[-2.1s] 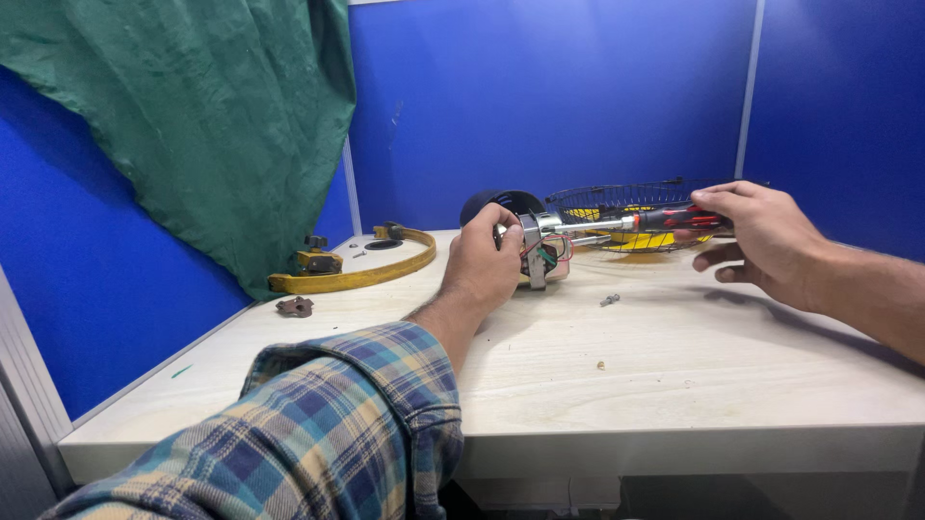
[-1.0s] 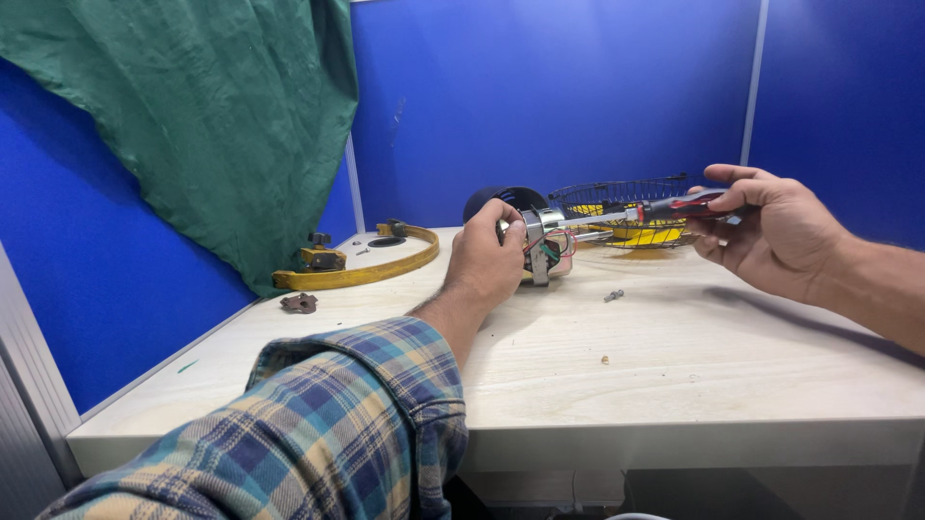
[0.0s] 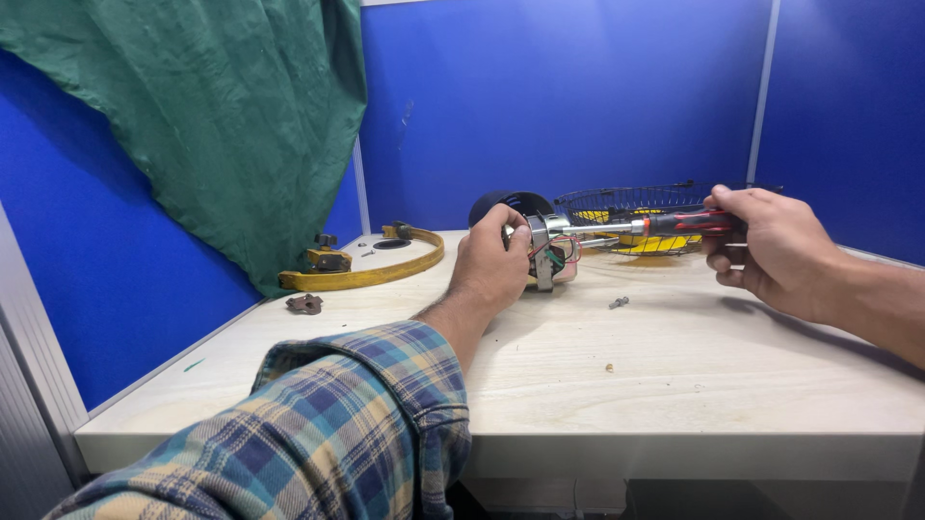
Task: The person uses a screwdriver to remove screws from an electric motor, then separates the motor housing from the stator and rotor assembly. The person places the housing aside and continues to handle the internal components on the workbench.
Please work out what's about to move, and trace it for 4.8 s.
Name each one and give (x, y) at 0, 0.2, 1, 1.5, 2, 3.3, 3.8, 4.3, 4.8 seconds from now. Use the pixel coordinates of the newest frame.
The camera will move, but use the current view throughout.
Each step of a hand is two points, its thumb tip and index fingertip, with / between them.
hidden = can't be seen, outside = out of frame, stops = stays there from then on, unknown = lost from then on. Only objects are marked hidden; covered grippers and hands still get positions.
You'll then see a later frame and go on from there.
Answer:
red and black screwdriver: (650, 225) (652, 222) (649, 220) (651, 224) (654, 223) (669, 208) (656, 216) (667, 209) (666, 212)
right hand: (720, 189)/(702, 211) (720, 209)/(718, 185) (726, 209)/(711, 189) (715, 217)/(711, 181) (730, 191)/(704, 201) (752, 181)/(737, 188) (734, 185)/(718, 190) (748, 180)/(732, 182) (746, 179)/(730, 181)

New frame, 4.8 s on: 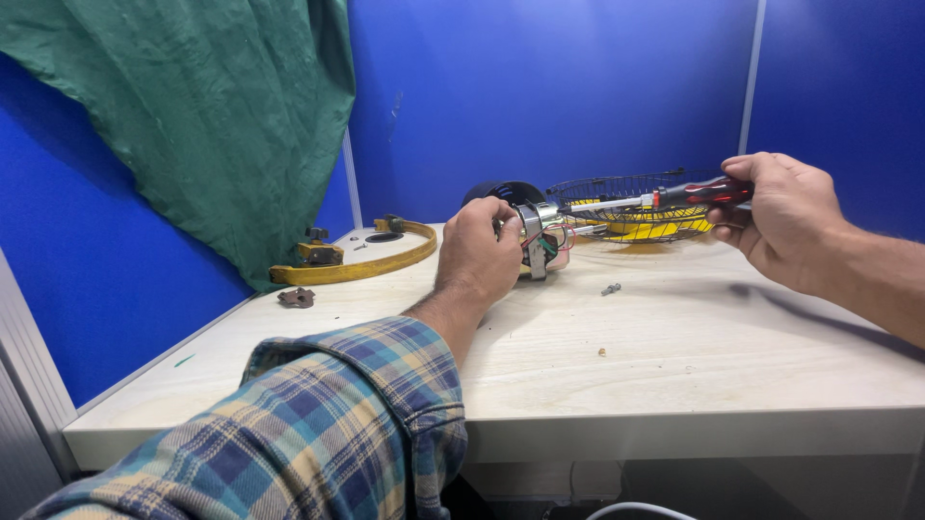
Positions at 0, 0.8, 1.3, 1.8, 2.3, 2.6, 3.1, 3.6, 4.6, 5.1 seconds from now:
red and black screwdriver: (661, 199) (685, 182) (685, 216) (653, 253) (661, 260) (661, 260) (661, 260) hidden hidden hidden
silver bolt: hidden (590, 285) (590, 285) (590, 285) (594, 283) (603, 261) (622, 249) (618, 248) (620, 250) (629, 247)
left hand: (511, 221)/(514, 225) (562, 223)/(563, 229) (563, 226)/(565, 234) (559, 227)/(554, 232) (584, 219)/(582, 224) (575, 249)/(583, 241) (611, 259)/(606, 249) (612, 257)/(605, 251) (612, 259)/(608, 250) (618, 249)/(607, 248)
right hand: (740, 165)/(724, 167) (766, 163)/(753, 172) (764, 180)/(761, 187) (693, 234)/(695, 241) (598, 286)/(597, 279) (617, 267)/(617, 266) (637, 245)/(633, 239) (628, 250)/(626, 253) (635, 232)/(630, 254) (633, 224)/(633, 260)

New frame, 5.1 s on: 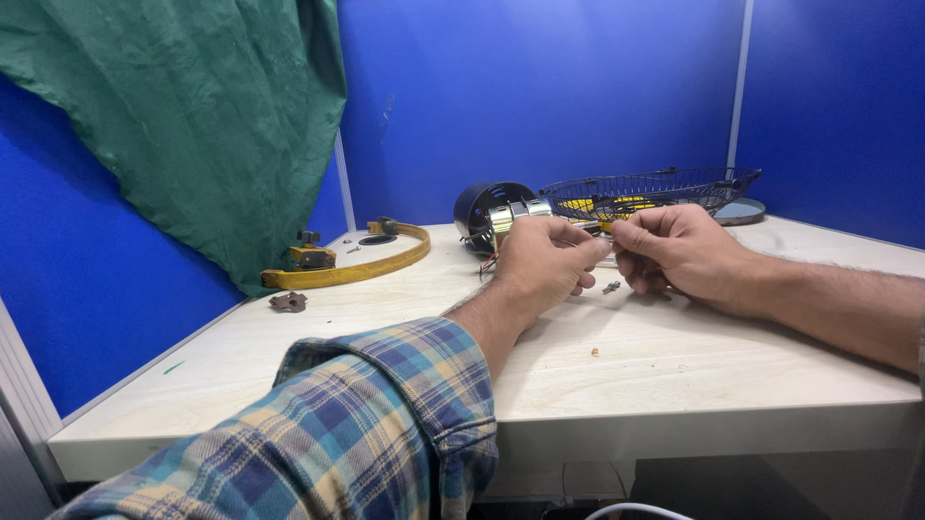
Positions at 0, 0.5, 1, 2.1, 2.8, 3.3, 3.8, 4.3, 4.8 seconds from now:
right hand: (618, 224)/(618, 258) (621, 219)/(621, 257) (622, 221)/(620, 261) (621, 220)/(619, 259) (621, 219)/(617, 260) (620, 219)/(620, 260) (619, 222)/(620, 262) (619, 245)/(612, 261) (619, 242)/(613, 262)

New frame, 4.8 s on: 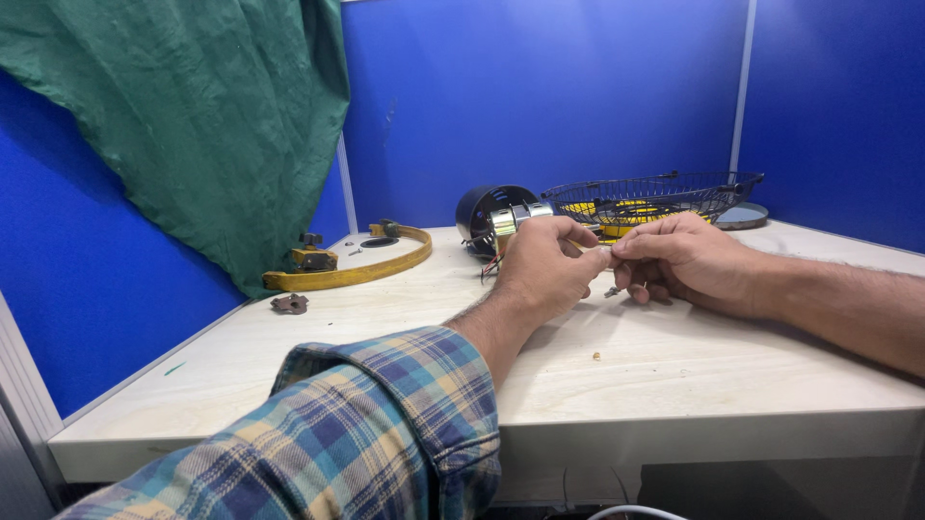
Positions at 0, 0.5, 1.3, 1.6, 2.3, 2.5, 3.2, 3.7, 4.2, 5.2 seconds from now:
left hand: (605, 253)/(590, 246) (610, 261)/(591, 244) (606, 268)/(597, 261) (610, 259)/(596, 264) (615, 271)/(603, 269) (608, 262)/(605, 262) (601, 262)/(595, 247) (602, 262)/(602, 258) (602, 244)/(600, 264) (605, 254)/(597, 271)

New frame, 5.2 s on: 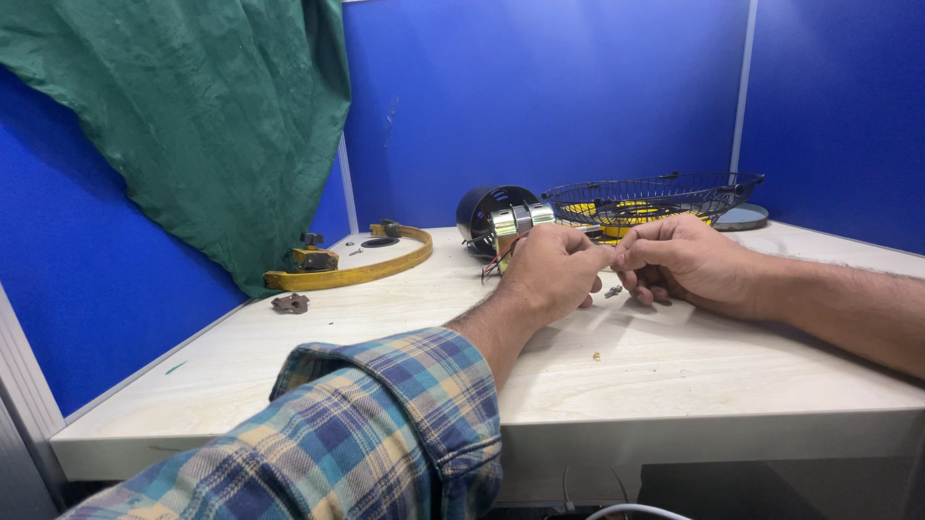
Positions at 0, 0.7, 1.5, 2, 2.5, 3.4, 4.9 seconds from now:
silver bolt: (613, 257) (609, 258) (616, 290) hidden hidden hidden (623, 284)
left hand: (606, 255)/(597, 272) (607, 241)/(601, 270) (559, 232)/(561, 251) (533, 232)/(538, 235) (540, 235)/(533, 254) (614, 274)/(607, 268) (530, 250)/(495, 204)
right hand: (622, 257)/(618, 272) (623, 258)/(618, 269) (616, 283)/(609, 279) (622, 285)/(619, 282) (622, 289)/(620, 285) (604, 275)/(596, 273) (623, 252)/(606, 214)

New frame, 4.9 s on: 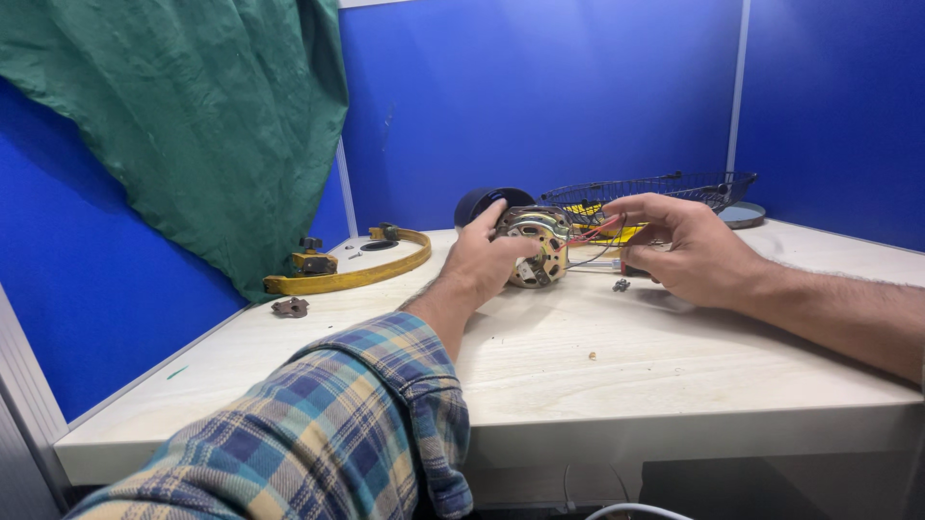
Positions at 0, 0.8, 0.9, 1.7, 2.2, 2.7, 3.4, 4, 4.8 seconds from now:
red and black screwdriver: (637, 269) (637, 269) (637, 269) (637, 269) (646, 236) (628, 217) (621, 221) stops
metal electric motor with wires: (532, 247) (544, 248) (540, 246) (521, 241) (507, 246) stops
left hand: (531, 250)/(496, 205) (546, 266)/(511, 214) (545, 260)/(507, 217) (554, 252)/(480, 218) (526, 252)/(476, 209) (523, 241)/(510, 218) (524, 239)/(511, 219) (523, 237)/(509, 217) (517, 236)/(510, 212)
right hand: (624, 251)/(606, 214) (631, 253)/(624, 250) (636, 256)/(630, 262) (643, 274)/(633, 268) (678, 240)/(683, 234) (677, 209)/(676, 214) (665, 214)/(667, 223) (662, 216)/(660, 233) (665, 210)/(659, 208)

